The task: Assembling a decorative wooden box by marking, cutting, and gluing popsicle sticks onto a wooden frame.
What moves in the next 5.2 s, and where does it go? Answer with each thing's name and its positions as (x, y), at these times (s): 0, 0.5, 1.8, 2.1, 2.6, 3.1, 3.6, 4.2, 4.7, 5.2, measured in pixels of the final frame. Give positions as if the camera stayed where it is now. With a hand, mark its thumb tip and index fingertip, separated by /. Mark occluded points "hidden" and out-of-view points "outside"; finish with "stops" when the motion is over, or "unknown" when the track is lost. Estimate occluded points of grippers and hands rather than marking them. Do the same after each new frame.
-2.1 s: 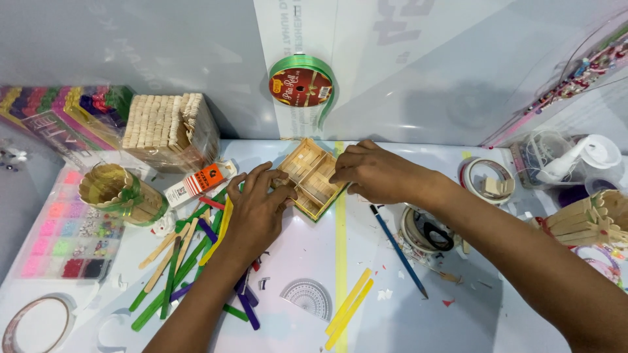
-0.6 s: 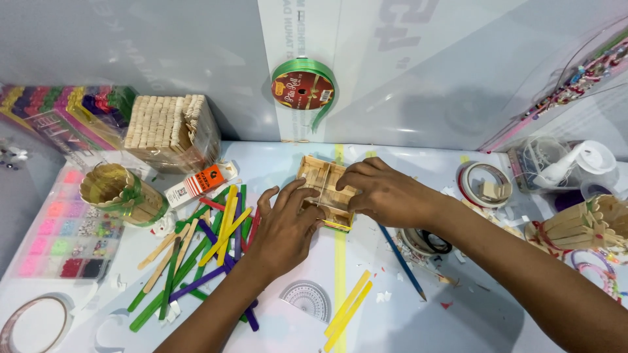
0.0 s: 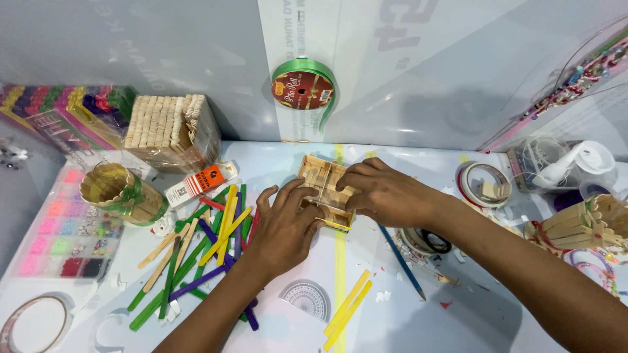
short cut yellow popsicle stick: (346, 303) (346, 303) (328, 249) (331, 235) (342, 226) (350, 216) (359, 208) (369, 219) (364, 204) (392, 188)
long yellow popsicle stick: (348, 317) (348, 317) (313, 230) (290, 212) (285, 209) (228, 209) (270, 214) (255, 178) (311, 251) (339, 277)
left hand: (321, 222)/(318, 218) (302, 206)/(307, 196) (305, 216)/(317, 213) (269, 192)/(284, 197) (262, 189)/(274, 192) (225, 189)/(231, 189) (253, 195)/(250, 196) (254, 233)/(258, 232) (302, 254)/(300, 259) (359, 323)/(366, 325)
right hand: (356, 212)/(350, 209) (368, 280)/(357, 271) (343, 262)/(343, 257) (356, 255)/(352, 240) (370, 241)/(369, 231) (374, 240)/(373, 229) (372, 243)/(370, 223) (374, 240)/(374, 237) (376, 236)/(376, 232) (401, 216)/(403, 210)

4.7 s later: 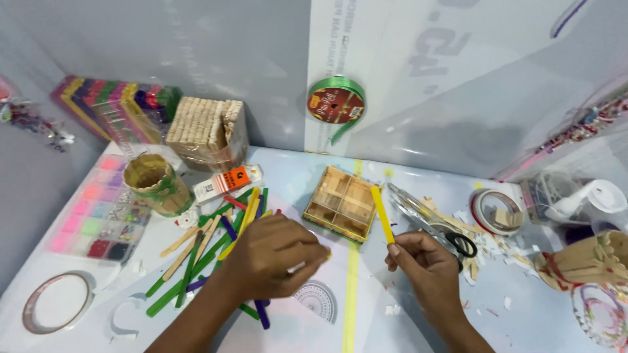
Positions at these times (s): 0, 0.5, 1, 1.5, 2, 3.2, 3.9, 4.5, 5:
short cut yellow popsicle stick: (383, 216) (412, 203) (396, 201) (349, 177) (319, 168) (315, 175) (316, 187) stops
long yellow popsicle stick: (329, 256) (351, 286) (357, 304) stops
left hand: (328, 253)/(326, 257) (372, 328)/(379, 331) (305, 207)/(310, 206) (298, 213)/(303, 192) (303, 218)/(299, 184) (294, 199)/(295, 186) (314, 220)/(303, 180) (311, 222)/(303, 183) (308, 223)/(305, 185)
right hand: (392, 248)/(393, 244) (417, 231)/(419, 225) (416, 213)/(414, 207) (366, 161)/(362, 162) (342, 155)/(338, 154) (337, 156)/(330, 156) (334, 158)/(324, 160) (332, 161)/(323, 164) (331, 165)/(321, 166)

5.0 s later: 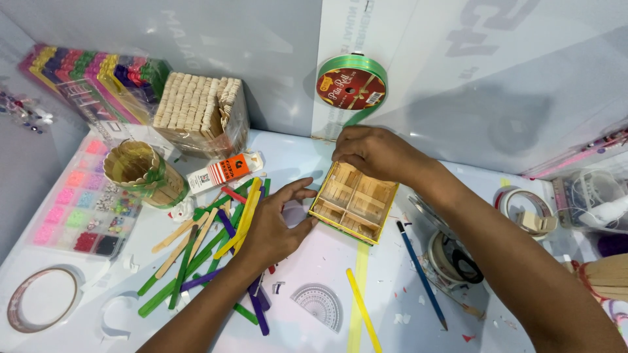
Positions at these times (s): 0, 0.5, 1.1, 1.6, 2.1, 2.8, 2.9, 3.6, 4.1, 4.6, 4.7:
left hand: (314, 223)/(311, 180) (314, 223)/(312, 181) (314, 225)/(313, 181) (313, 225)/(312, 181) (313, 226)/(312, 181) (315, 227)/(311, 179) (315, 228)/(310, 177) (310, 204)/(297, 172) (288, 189)/(290, 169) stops
right hand: (342, 158)/(331, 159) (340, 160)/(333, 161) (339, 160)/(333, 160) (337, 160)/(331, 160) (337, 160)/(330, 159) (342, 158)/(332, 154) (343, 157)/(334, 153) (393, 163)/(385, 161) (423, 222)/(411, 215) (455, 289)/(449, 274) (452, 295)/(445, 281)

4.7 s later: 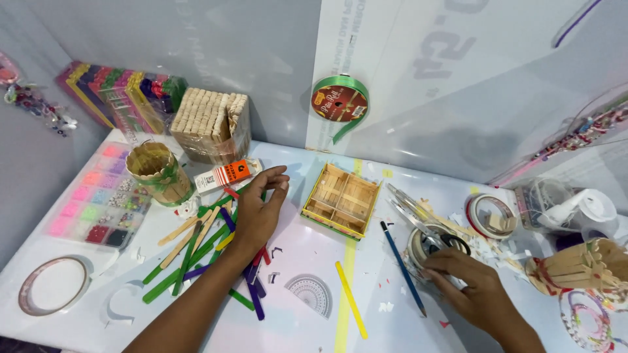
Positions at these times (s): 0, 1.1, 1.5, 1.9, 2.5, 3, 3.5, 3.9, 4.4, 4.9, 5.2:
left hand: (283, 184)/(285, 169) (284, 187)/(286, 171) (285, 186)/(285, 171) (285, 186)/(286, 171) (287, 187)/(290, 177) (291, 191)/(299, 187) (294, 192)/(301, 202) (296, 195)/(303, 191) (299, 197)/(307, 193) (302, 200)/(310, 196) (305, 202)/(314, 198)
right hand: (427, 277)/(421, 266) (418, 274)/(413, 263) (417, 273)/(413, 263) (417, 273)/(412, 264) (416, 272)/(411, 262) stops

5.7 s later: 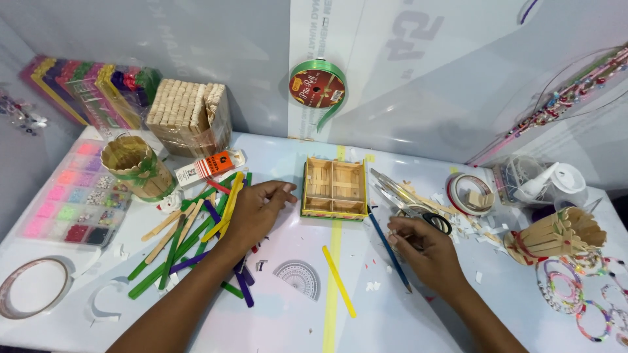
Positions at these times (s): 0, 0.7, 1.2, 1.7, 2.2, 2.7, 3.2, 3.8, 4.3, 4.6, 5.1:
right hand: (392, 238)/(389, 225) (376, 226)/(367, 217) (374, 226)/(366, 216) stops

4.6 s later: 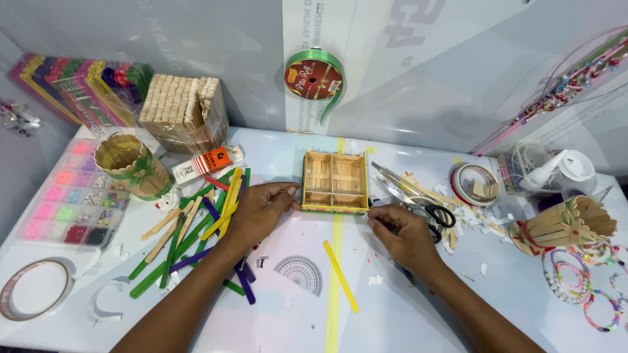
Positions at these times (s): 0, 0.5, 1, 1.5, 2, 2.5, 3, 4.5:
left hand: (289, 188)/(299, 186) (289, 188)/(299, 185) (290, 188)/(299, 185) (289, 187)/(298, 186) (289, 187)/(298, 185) (298, 197)/(305, 183) (327, 216)/(335, 200) (334, 213)/(339, 205)
right hand: (374, 222)/(367, 212) (372, 222)/(365, 212) (373, 222)/(366, 213) (375, 223)/(368, 213) (376, 223)/(368, 213) (382, 213)/(377, 203) (382, 206)/(378, 197) (379, 205)/(376, 197)

